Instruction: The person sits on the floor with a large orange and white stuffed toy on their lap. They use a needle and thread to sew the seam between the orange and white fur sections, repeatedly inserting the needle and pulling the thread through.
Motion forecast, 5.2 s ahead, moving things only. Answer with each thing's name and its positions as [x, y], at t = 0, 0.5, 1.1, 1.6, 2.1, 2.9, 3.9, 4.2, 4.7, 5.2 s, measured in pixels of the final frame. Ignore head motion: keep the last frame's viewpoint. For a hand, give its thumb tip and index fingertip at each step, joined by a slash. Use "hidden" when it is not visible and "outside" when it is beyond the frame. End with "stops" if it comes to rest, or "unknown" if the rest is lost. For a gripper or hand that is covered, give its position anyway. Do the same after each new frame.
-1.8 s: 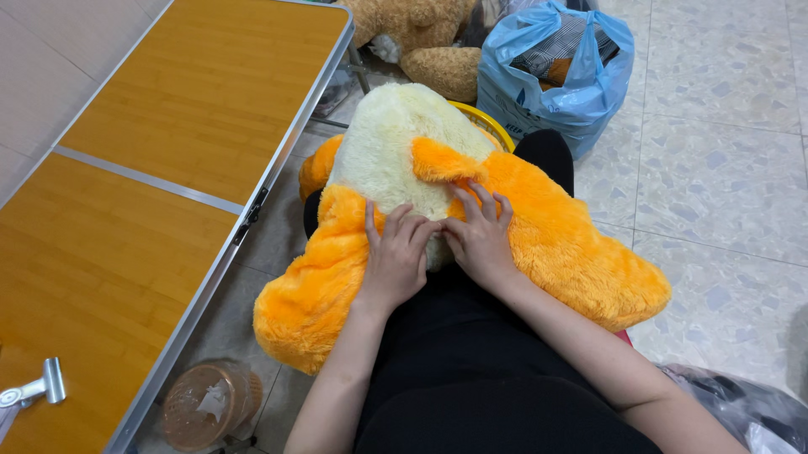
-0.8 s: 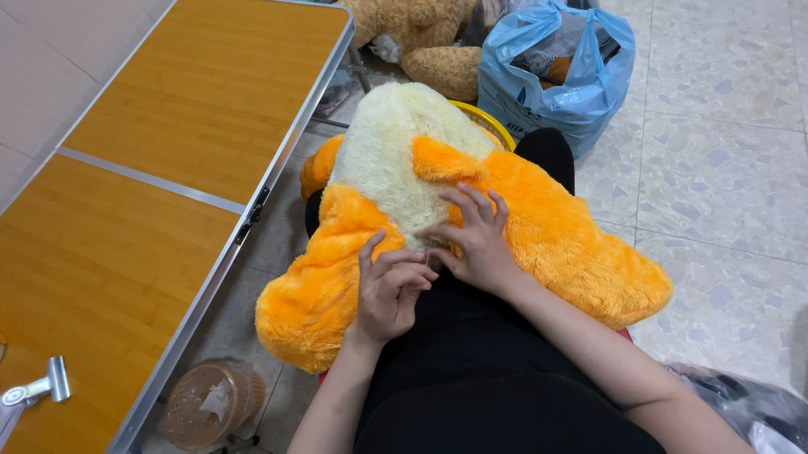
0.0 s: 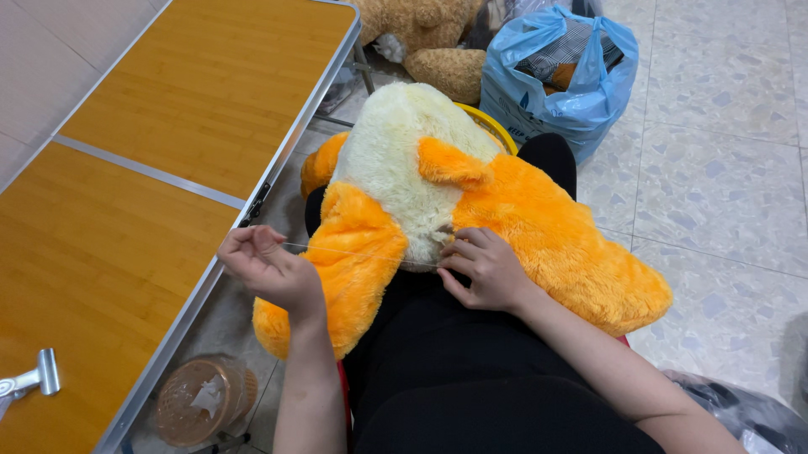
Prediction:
sewing needle with thread: [293, 245] [312, 234] [417, 253] [412, 260] [417, 238] [426, 232] stops
left hand: [258, 229]/[260, 234] [295, 217]/[295, 220] [412, 237]/[412, 235] [412, 246]/[409, 243] [403, 241]/[411, 232] [409, 239]/[419, 232] [418, 230]/[428, 225] [417, 234]/[424, 223] [409, 227]/[417, 221] [418, 223]/[425, 225]
right hand: [443, 273]/[446, 268] [440, 277]/[439, 272] [436, 309]/[429, 313] [428, 335]/[419, 313] [443, 242]/[448, 235] [441, 232]/[445, 224] [442, 231]/[448, 223] [442, 232]/[447, 225] [437, 249]/[445, 239] [444, 247]/[449, 240]

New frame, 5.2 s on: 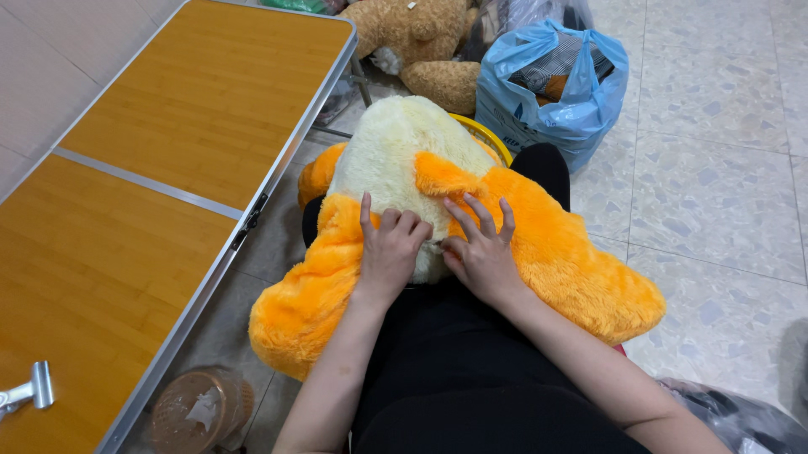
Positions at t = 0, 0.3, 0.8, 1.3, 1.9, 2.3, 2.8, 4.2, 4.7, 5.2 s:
orange and white stuffed toy: [434, 217] [433, 216] [430, 218] [431, 223] [431, 226] [427, 224] [419, 226] stops
sewing needle with thread: [433, 240] [432, 238] [431, 240] [432, 243] [437, 250] [434, 260] [417, 285] [436, 275] [437, 276] [432, 280]
left hand: [419, 233]/[426, 234] [419, 230]/[425, 231] [416, 232]/[423, 237] [415, 240]/[426, 242] [428, 266]/[436, 257] [422, 276]/[433, 271] [410, 294]/[402, 294] [429, 286]/[433, 273] [433, 288]/[432, 277] [424, 286]/[425, 277]
right hand: [445, 255]/[449, 248] [444, 255]/[448, 249] [441, 256]/[446, 251] [440, 251]/[444, 247] [442, 253]/[444, 248] [438, 255]/[441, 249] [434, 260]/[424, 249] [446, 285]/[443, 286] [444, 287]/[440, 292] [439, 300]/[433, 299]

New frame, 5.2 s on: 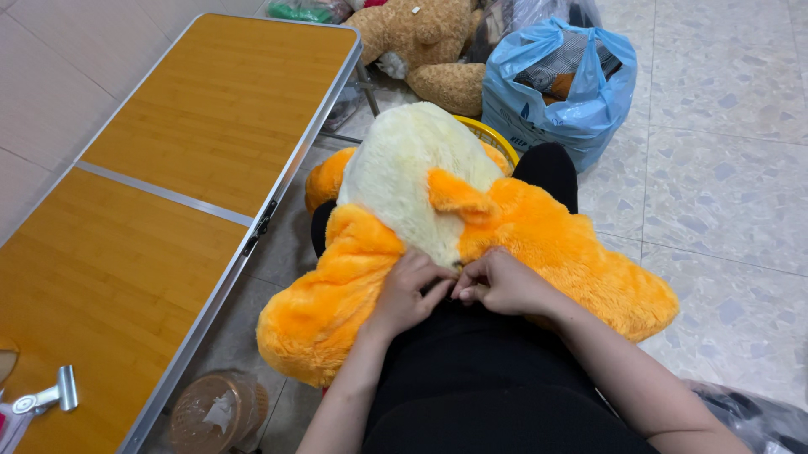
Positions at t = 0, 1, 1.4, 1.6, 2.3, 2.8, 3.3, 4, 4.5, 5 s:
orange and white stuffed toy: [447, 231] [431, 228] [415, 243] [408, 251] [392, 247] [390, 240] [398, 234] [409, 234] [416, 242] [411, 264]
sewing needle with thread: [456, 279] [412, 251] [383, 253] [377, 264] [395, 258] [400, 254] [406, 253] [404, 254] [408, 238] [409, 261]
left hand: [449, 284]/[450, 276] [408, 249]/[408, 231] [375, 251]/[377, 241] [371, 262]/[374, 254] [388, 263]/[389, 257] [392, 261]/[394, 255] [394, 260]/[398, 253] [395, 255]/[398, 251] [403, 243]/[406, 238] [402, 269]/[404, 264]
right hand: [463, 297]/[458, 297] [461, 257]/[461, 247] [466, 287]/[472, 266] [468, 291]/[480, 265] [446, 273]/[444, 265] [426, 269]/[425, 263] [426, 263]/[427, 255] [434, 255]/[437, 251] [444, 265]/[446, 259] [462, 293]/[458, 287]

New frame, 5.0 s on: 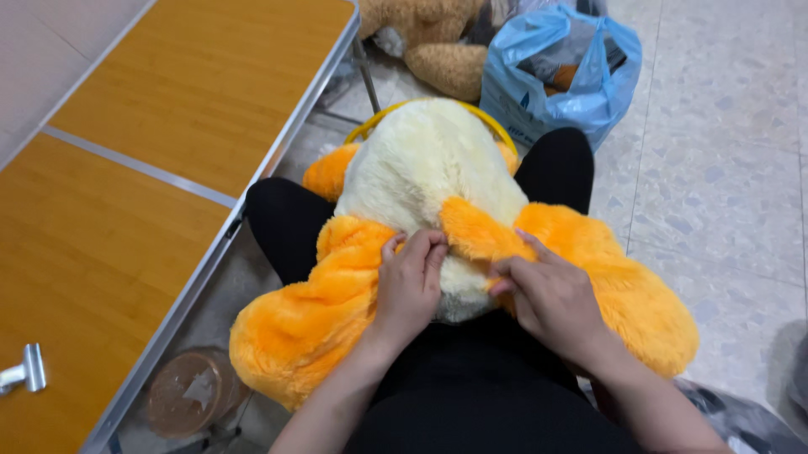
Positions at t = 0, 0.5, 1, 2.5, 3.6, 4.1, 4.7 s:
orange and white stuffed toy: [451, 247] [447, 237] [442, 235] stops
sewing needle with thread: [446, 245] [442, 234] [452, 234] [454, 256] [455, 258] [432, 225] [404, 228]
left hand: [439, 252]/[440, 247] [432, 238]/[436, 233] [429, 241]/[445, 229] [451, 257]/[448, 251] [448, 254]/[445, 252] [416, 240]/[428, 225] [390, 234]/[398, 229]
right hand: [504, 278]/[502, 273] [476, 253]/[483, 245] [468, 285]/[474, 258] [460, 276]/[475, 257] [465, 264]/[468, 261] [456, 263]/[464, 248] [453, 255]/[462, 249]

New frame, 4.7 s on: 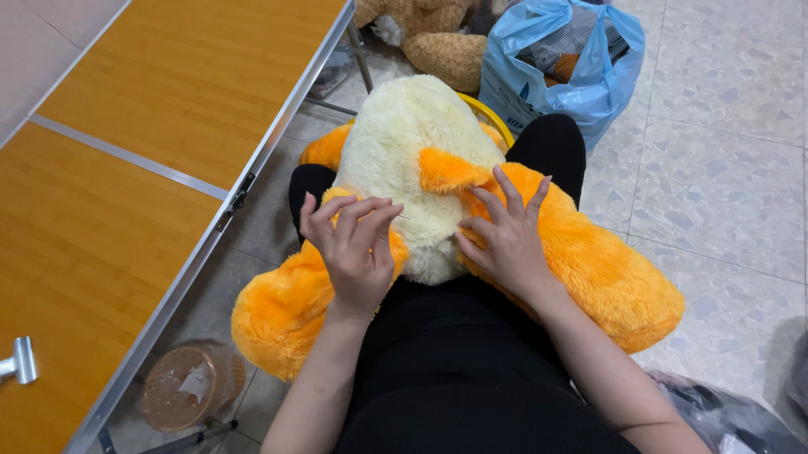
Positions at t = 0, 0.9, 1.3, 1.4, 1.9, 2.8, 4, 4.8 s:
sewing needle with thread: [404, 208] [437, 247] [436, 250] [438, 250] [441, 252] [440, 250] [444, 244] [442, 243]
left hand: [388, 217]/[397, 210] [425, 259]/[429, 248] [429, 262]/[427, 253] [431, 261]/[429, 254] [435, 263]/[433, 253] [435, 258]/[429, 254] [441, 248]/[437, 241] [435, 254]/[435, 236]
right hand: [457, 237]/[466, 230] [461, 255]/[466, 250] [452, 253]/[461, 250] [454, 252]/[462, 250] [451, 257]/[459, 255] [452, 240]/[457, 235] [454, 251]/[457, 245] [452, 252]/[453, 245]

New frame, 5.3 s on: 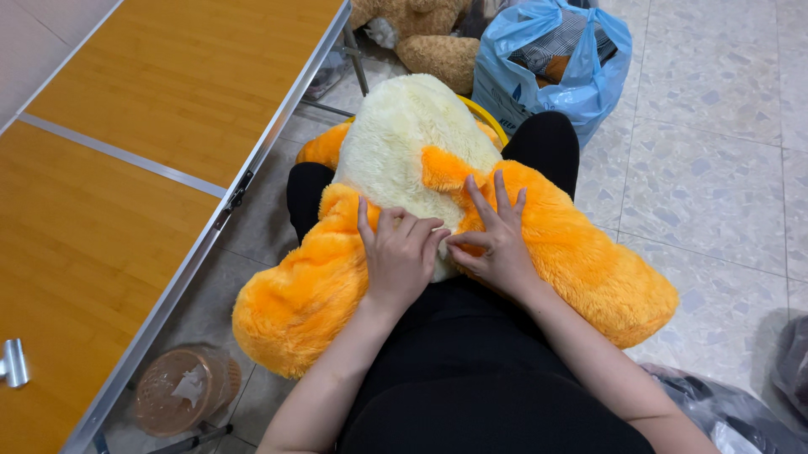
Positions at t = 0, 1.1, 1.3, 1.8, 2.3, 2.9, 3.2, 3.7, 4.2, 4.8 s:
sewing needle with thread: [448, 236] [442, 233] [446, 238] [449, 242] [436, 231] [366, 214] [334, 233] [465, 253] [457, 257] [443, 258]
left hand: [442, 232]/[439, 227] [434, 239]/[435, 231] [442, 242]/[440, 234] [448, 245]/[440, 241] [432, 233]/[427, 229] [365, 218]/[359, 214] [320, 223]/[319, 216] [451, 260]/[451, 256] [448, 262]/[449, 257] [435, 259]/[435, 258]
right hand: [451, 253]/[451, 246] [441, 262]/[458, 250] [445, 257]/[460, 252] [446, 255]/[458, 251] [444, 262]/[458, 256] [459, 280]/[453, 265] [485, 254]/[486, 249] [491, 244]/[490, 241] [487, 235]/[483, 223] [461, 284]/[451, 252]

